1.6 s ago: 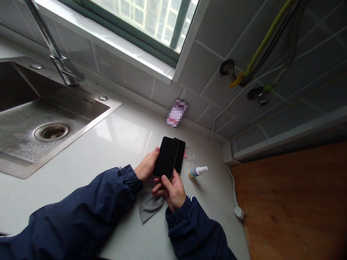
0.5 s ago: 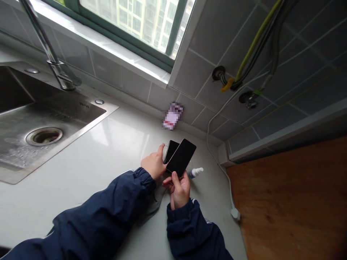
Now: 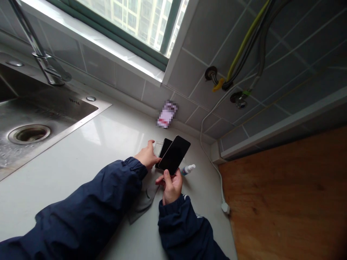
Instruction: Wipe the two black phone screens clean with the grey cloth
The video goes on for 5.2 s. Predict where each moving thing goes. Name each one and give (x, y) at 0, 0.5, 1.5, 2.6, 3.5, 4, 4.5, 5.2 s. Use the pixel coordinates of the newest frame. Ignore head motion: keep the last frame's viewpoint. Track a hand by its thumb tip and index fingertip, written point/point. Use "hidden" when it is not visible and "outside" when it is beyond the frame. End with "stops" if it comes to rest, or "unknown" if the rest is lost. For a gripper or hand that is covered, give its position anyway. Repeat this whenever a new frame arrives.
black phone with pale rim: (175, 155) (176, 156) (175, 157) (171, 157) (167, 153) stops
black-screened phone with white back: (165, 149) (170, 151) (169, 147) (136, 143) (135, 152) (136, 152) (135, 153) (140, 156)
grey cloth: (143, 202) (143, 202) (143, 202) (143, 202) (143, 202) (143, 202) (138, 204) (148, 178)
left hand: (162, 160)/(155, 143) (167, 159)/(159, 143) (171, 150)/(164, 143) (144, 140)/(142, 143) (144, 148)/(135, 153) (144, 150)/(136, 153) (144, 151)/(136, 155) (143, 145)/(140, 153)
right hand: (166, 169)/(169, 166) (168, 169)/(170, 167) (169, 169)/(170, 167) (171, 166)/(172, 168) (165, 164)/(173, 158) (159, 173)/(156, 172) (131, 209)/(136, 193) (156, 179)/(155, 180)

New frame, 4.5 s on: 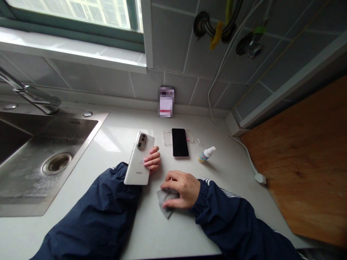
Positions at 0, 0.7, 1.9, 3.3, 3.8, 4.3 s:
black-screened phone with white back: (140, 159) (144, 160) (160, 161) (161, 166) (166, 167) (165, 168)
grey cloth: (167, 201) (167, 176) (187, 168) (165, 170) (175, 173) (172, 176)
left hand: (156, 148)/(149, 154) (152, 143)/(152, 151) (149, 141)/(171, 147) (157, 148)/(173, 149) (171, 164)/(175, 153) (168, 173)/(172, 158)
right hand: (161, 207)/(161, 190) (176, 173)/(175, 175) (199, 153)/(197, 158) (171, 178)/(165, 162) (181, 165)/(180, 153) (178, 164)/(180, 159)

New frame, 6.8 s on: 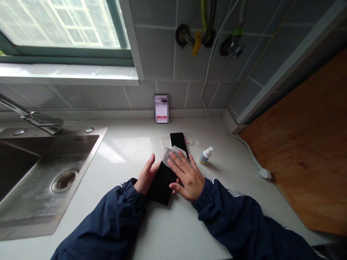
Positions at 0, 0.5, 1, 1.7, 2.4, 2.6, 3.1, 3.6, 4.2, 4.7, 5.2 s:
black-screened phone with white back: (164, 179) (163, 183) (163, 171) (167, 174) (166, 183) (167, 180) (168, 183) (165, 172) (166, 183) (164, 178) (163, 178)
grey cloth: (173, 158) (169, 166) (156, 185) (160, 182) (169, 165) (165, 175) (173, 164) (162, 181) (171, 164) stops
left hand: (156, 156)/(174, 155) (155, 155)/(176, 158) (145, 152)/(172, 154) (147, 158)/(177, 163) (152, 158)/(178, 155) (149, 157)/(178, 158) (157, 159)/(179, 159) (146, 153)/(169, 151) (158, 159)/(177, 158) (153, 155)/(168, 151) (157, 154)/(169, 151)
right hand: (170, 186)/(169, 161) (163, 202)/(160, 172) (162, 243)/(151, 207) (160, 225)/(153, 185) (170, 194)/(166, 164) (166, 210)/(159, 175) (175, 183)/(174, 157) (162, 226)/(153, 188) (172, 183)/(172, 157) (174, 181)/(171, 159) (180, 177)/(172, 161)

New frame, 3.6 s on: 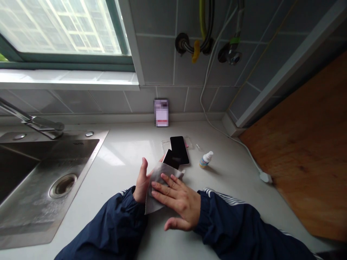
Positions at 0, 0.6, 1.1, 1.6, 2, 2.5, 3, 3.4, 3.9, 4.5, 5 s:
black-screened phone with white back: (165, 177) (166, 188) (164, 183) (163, 182) (162, 176) (161, 172) (162, 173) (162, 177) (163, 177) (164, 173) (164, 173)
grey cloth: (162, 186) (171, 168) (172, 168) (172, 170) (170, 171) (165, 182) (164, 183) (170, 168) (170, 168) (165, 186) (164, 182)
left hand: (146, 157)/(169, 155) (158, 163)/(177, 162) (153, 159)/(168, 155) (157, 159)/(169, 155) (156, 156)/(167, 150) (148, 154)/(164, 151) (149, 155)/(166, 154) (149, 155)/(166, 154) (151, 156)/(168, 154) (149, 156)/(169, 154) (150, 156)/(170, 157)
right hand: (162, 232)/(153, 193) (172, 188)/(172, 162) (174, 186)/(171, 163) (180, 182)/(172, 166) (178, 192)/(168, 173) (173, 210)/(162, 182) (172, 218)/(161, 185) (176, 192)/(170, 167) (174, 188)/(170, 165) (169, 222)/(160, 191) (169, 211)/(160, 184)

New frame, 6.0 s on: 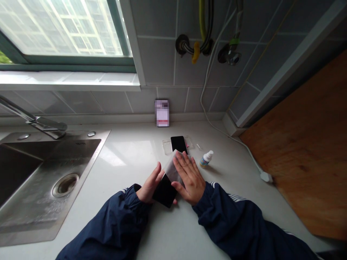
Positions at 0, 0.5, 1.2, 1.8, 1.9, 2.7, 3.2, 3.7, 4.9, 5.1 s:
right hand: (172, 183)/(174, 158) (170, 188)/(170, 163) (169, 190)/(168, 165) (169, 192)/(167, 167) (169, 191)/(167, 167) (173, 181)/(174, 159) unknown

